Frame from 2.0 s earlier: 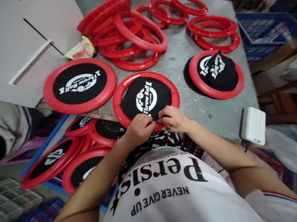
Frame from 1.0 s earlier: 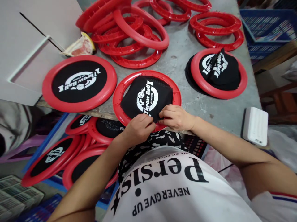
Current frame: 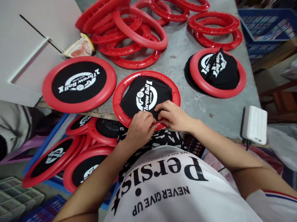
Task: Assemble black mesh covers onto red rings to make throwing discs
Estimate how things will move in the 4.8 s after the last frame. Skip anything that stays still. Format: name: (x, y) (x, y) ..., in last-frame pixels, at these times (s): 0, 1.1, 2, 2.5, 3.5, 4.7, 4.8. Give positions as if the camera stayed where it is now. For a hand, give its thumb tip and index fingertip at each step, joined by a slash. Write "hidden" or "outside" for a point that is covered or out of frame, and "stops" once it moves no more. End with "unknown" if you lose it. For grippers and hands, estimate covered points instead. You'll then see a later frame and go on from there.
red ring with partly attached black mesh cover: (147, 101) (147, 100) (147, 100) (147, 102) (144, 135) (151, 136) (151, 136)
left hand: (155, 124)/(156, 124) (153, 124)/(157, 125) (144, 121)/(145, 116) (135, 88)/(127, 76) (135, 118)/(134, 122) (142, 116)/(142, 123) (142, 116)/(141, 123)
right hand: (160, 120)/(159, 121) (162, 120)/(161, 124) (171, 109)/(169, 110) (178, 97)/(178, 88) (167, 104)/(154, 98) (157, 114)/(159, 116) (158, 114)/(159, 116)

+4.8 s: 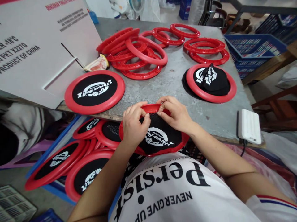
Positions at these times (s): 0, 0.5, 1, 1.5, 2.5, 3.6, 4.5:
red ring with partly attached black mesh cover: (154, 131) (155, 130) (156, 130) (155, 130) (156, 128) (160, 129) (162, 127)
left hand: (147, 114)/(146, 119) (145, 113)/(146, 117) (146, 114)/(145, 118) (147, 114)/(148, 116) (147, 111)/(148, 114) (151, 111)/(152, 113) (149, 107)/(151, 109)
right hand: (160, 112)/(161, 114) (159, 111)/(160, 113) (158, 111)/(159, 112) (155, 113)/(155, 113) (155, 111)/(157, 112) (163, 110)/(157, 110) (159, 106)/(159, 109)

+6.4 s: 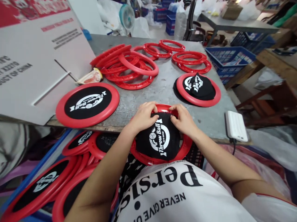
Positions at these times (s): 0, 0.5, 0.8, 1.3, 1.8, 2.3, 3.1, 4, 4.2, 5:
left hand: (156, 116)/(157, 114) (161, 113)/(160, 113) (161, 111)/(161, 113) (159, 109)/(159, 111) (153, 114)/(155, 112) (154, 112)/(154, 112) (152, 109)/(152, 110) (151, 120)/(149, 119) (151, 117)/(149, 116) (155, 108)/(154, 110)
right hand: (173, 116)/(170, 111) (167, 113)/(166, 112) (167, 111)/(168, 113) (168, 109)/(169, 112) (163, 111)/(160, 109) (161, 110)/(161, 111) (161, 108)/(162, 110) (168, 104)/(168, 102) (173, 109)/(172, 105) (162, 107)/(162, 107)

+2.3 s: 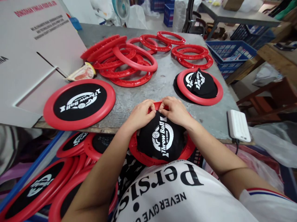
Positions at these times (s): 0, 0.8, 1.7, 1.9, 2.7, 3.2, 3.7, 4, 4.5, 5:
left hand: (153, 112)/(153, 112) (151, 108)/(152, 110) (150, 120)/(148, 119) (150, 117)/(148, 116) (154, 108)/(154, 110) (153, 106)/(153, 109) (152, 107)/(152, 109) (151, 108)/(152, 110) (151, 109)/(152, 112) (153, 114)/(153, 115)
right hand: (161, 110)/(161, 111) (161, 107)/(162, 110) (169, 104)/(168, 101) (173, 108)/(172, 104) (162, 106)/(162, 106) (162, 105)/(162, 106) (161, 104)/(162, 106) (162, 104)/(162, 107) (162, 106)/(163, 108) (158, 112)/(155, 111)

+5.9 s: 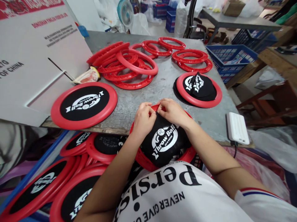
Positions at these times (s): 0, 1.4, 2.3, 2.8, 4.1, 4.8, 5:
red ring with partly attached black mesh cover: (164, 138) (174, 133) (173, 134) (173, 134) (179, 135) stops
left hand: (152, 113)/(154, 116) (162, 112)/(163, 107) (161, 109)/(162, 111) (161, 108)/(162, 110) (165, 113)/(165, 114) stops
right hand: (159, 110)/(160, 113) (170, 106)/(169, 108) (168, 107)/(169, 109) (169, 106)/(170, 109) (173, 108)/(172, 110) stops

